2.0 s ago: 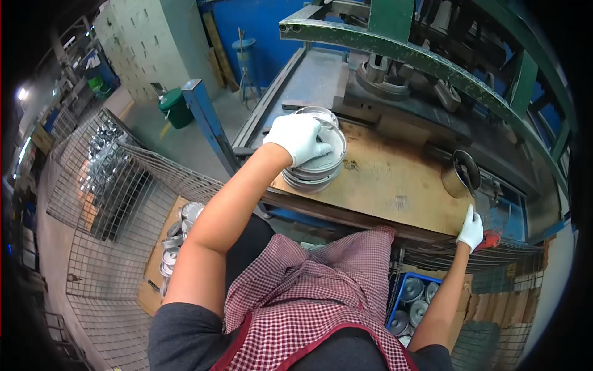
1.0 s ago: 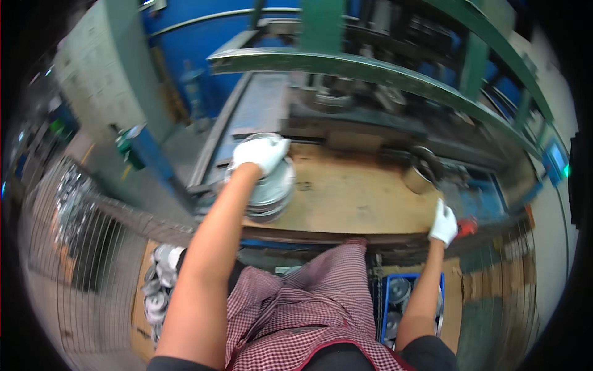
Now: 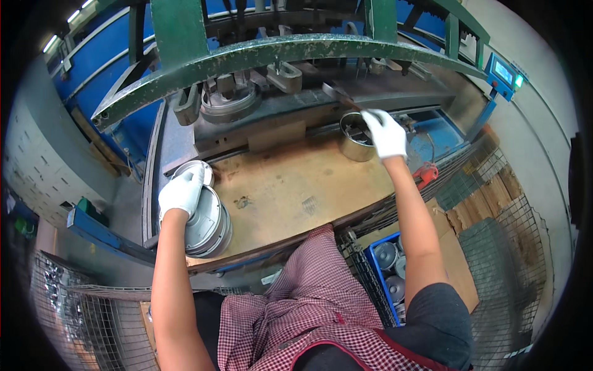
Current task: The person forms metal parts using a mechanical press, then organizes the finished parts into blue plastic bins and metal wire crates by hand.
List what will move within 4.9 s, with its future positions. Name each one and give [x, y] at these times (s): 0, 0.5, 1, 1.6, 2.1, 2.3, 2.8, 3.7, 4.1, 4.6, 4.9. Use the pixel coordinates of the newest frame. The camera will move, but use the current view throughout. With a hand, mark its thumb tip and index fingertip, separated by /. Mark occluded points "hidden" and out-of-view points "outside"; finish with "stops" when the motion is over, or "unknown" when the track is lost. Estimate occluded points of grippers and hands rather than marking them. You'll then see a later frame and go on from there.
small dark-handled brush: [345, 98] [335, 72] [366, 127] hidden hidden hidden hidden hidden hidden [369, 137] [369, 137]
round cast metal cover: hidden hidden hidden hidden hidden hidden outside outside [167, 350] [191, 210] [192, 208]
left hand: [200, 168]/[196, 177] [202, 170]/[196, 179] [199, 168]/[193, 178] [206, 150]/[203, 162] [162, 316]/[156, 310] [217, 362]/[222, 363] outside outside [160, 365]/[160, 361] [149, 215]/[153, 213] [151, 191]/[145, 191]
right hand: [365, 114]/[370, 112] [337, 70]/[344, 72] [379, 117]/[383, 115] [395, 160]/[401, 151] [386, 177]/[407, 170] [387, 174]/[403, 168] [376, 177]/[388, 168] [387, 162]/[393, 155] [394, 186]/[406, 178] [388, 171]/[394, 173] [388, 170]/[393, 173]

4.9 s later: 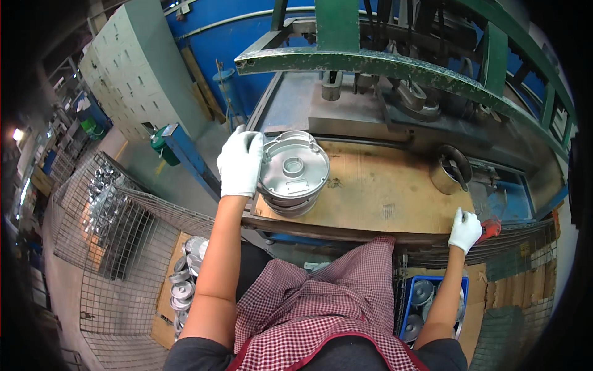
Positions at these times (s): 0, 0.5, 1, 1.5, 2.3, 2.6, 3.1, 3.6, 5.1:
small dark-handled brush: [456, 173] [456, 173] [455, 174] [479, 148] [394, 79] [398, 81] [352, 72] [407, 121] [459, 176]
round cast metal cover: [293, 167] [275, 161] [277, 168] [277, 171] [283, 171] [284, 175] [284, 173] [276, 171] [267, 165]
left hand: [264, 138]/[256, 136] [267, 134]/[257, 134] [306, 128]/[293, 130] [305, 130]/[292, 139] [315, 134]/[300, 143] [310, 134]/[297, 144] [315, 134]/[301, 145] [307, 130]/[295, 136] [303, 125]/[284, 134]
right hand: [461, 209]/[464, 215] [458, 210]/[460, 217] [453, 186]/[472, 176] [484, 160]/[487, 166] [402, 85]/[409, 86] [404, 82]/[408, 81] [357, 76]/[365, 82] [418, 137]/[425, 130] [461, 202]/[460, 215]

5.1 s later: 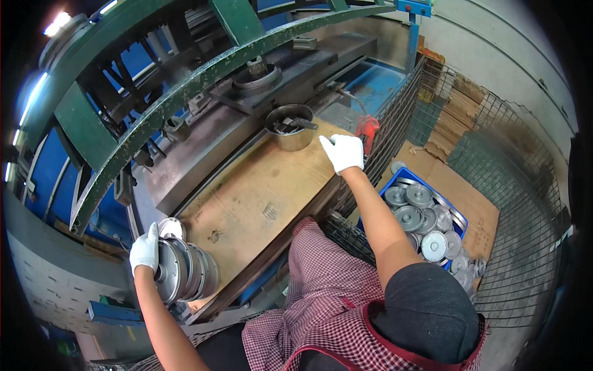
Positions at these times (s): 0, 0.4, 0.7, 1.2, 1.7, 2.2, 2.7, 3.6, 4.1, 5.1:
red air blow gun: [368, 130] [368, 130] [368, 130] [368, 130] [368, 130] [368, 130] [368, 119] [262, 81] [247, 84] [371, 124]
round cast metal cover: [163, 273] [163, 272] [163, 272] [162, 272] [163, 272] [165, 273] [174, 269] [177, 267] stops
left hand: [152, 222]/[152, 239] [152, 222]/[153, 238] [152, 221]/[152, 239] [151, 221]/[152, 238] [152, 221]/[153, 239] [152, 224]/[154, 237] [157, 226]/[160, 235] [159, 225]/[166, 235] stops

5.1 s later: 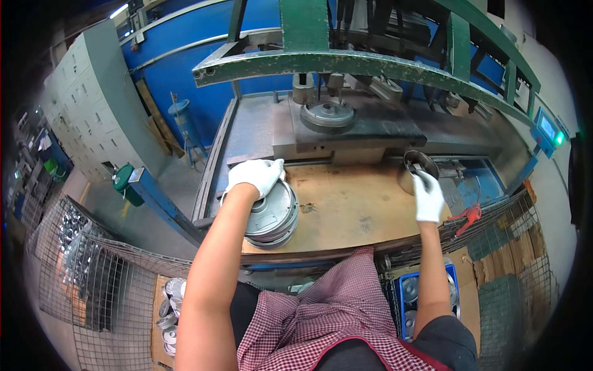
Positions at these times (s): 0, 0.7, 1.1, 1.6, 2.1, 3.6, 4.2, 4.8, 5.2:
red air blow gun: [471, 215] [471, 215] [471, 215] [471, 215] [471, 215] [471, 215] [476, 213] [371, 216] [370, 230]
round cast metal cover: [327, 112] [314, 131] [338, 213] stops
round cast metal cover: [261, 205] [263, 205] [259, 211] [311, 131] [319, 114] stops
left hand: [284, 161]/[268, 176] [273, 162]/[271, 180] [283, 219]/[271, 210] [319, 153]/[309, 144] [314, 125]/[310, 118] [321, 124]/[313, 120] [342, 246]/[335, 219] [334, 239]/[316, 228] [335, 240]/[318, 229]
right hand: [416, 178]/[419, 173] [323, 147]/[333, 141] [347, 237]/[355, 226] [440, 199]/[445, 199] [436, 202]/[438, 206] [438, 203]/[440, 205] [467, 212]/[472, 220] [369, 225]/[381, 218] [369, 241]/[381, 230]

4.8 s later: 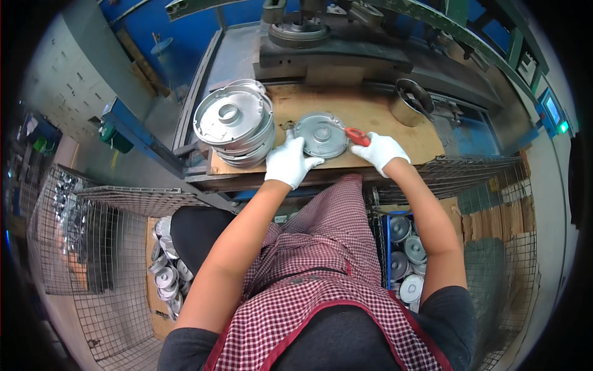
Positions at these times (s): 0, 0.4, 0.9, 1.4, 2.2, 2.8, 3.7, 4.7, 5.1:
red air blow gun: [358, 137] [356, 151] [458, 132] [464, 160] stops
round cast metal cover: [321, 135] [322, 135] [323, 145] [352, 173] [418, 253] hidden hidden hidden hidden
left hand: [319, 161]/[300, 148] [319, 162]/[301, 149] [318, 178]/[300, 159] [334, 218]/[319, 185] [315, 156]/[313, 143] [324, 164]/[318, 155] [260, 110]/[235, 106] [263, 76]/[254, 93] [261, 74]/[255, 93]
right hand: [356, 148]/[370, 143] [355, 165]/[369, 155] [443, 134]/[451, 136] [439, 166]/[445, 179] [411, 253]/[405, 249] [448, 143]/[452, 142] [436, 137]/[439, 145] [433, 135]/[440, 140] [430, 104]/[435, 103]

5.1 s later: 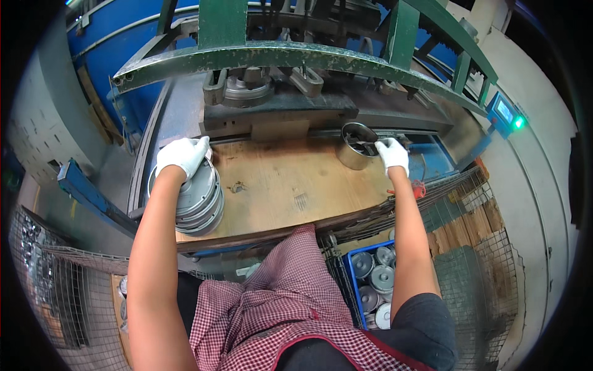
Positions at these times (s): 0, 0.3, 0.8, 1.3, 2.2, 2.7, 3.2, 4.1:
small dark-handled brush: [367, 145] [364, 142] [366, 123] [338, 71] [362, 145] [363, 147] [363, 147] hidden
round cast metal cover: [186, 186] [185, 188] [186, 185] [187, 190] [184, 188] [191, 176] [185, 169] [217, 154]
left hand: [205, 138]/[201, 156] [204, 140]/[198, 156] [204, 140]/[199, 158] [205, 141]/[201, 161] [204, 141]/[196, 156] [206, 138]/[195, 147] [206, 134]/[192, 144] [221, 134]/[216, 128]
right hand: [376, 144]/[380, 141] [372, 137]/[378, 137] [377, 136]/[381, 130] [337, 70]/[344, 69] [376, 148]/[386, 145] [384, 171]/[389, 174] [384, 170]/[389, 172] [390, 162]/[390, 158]

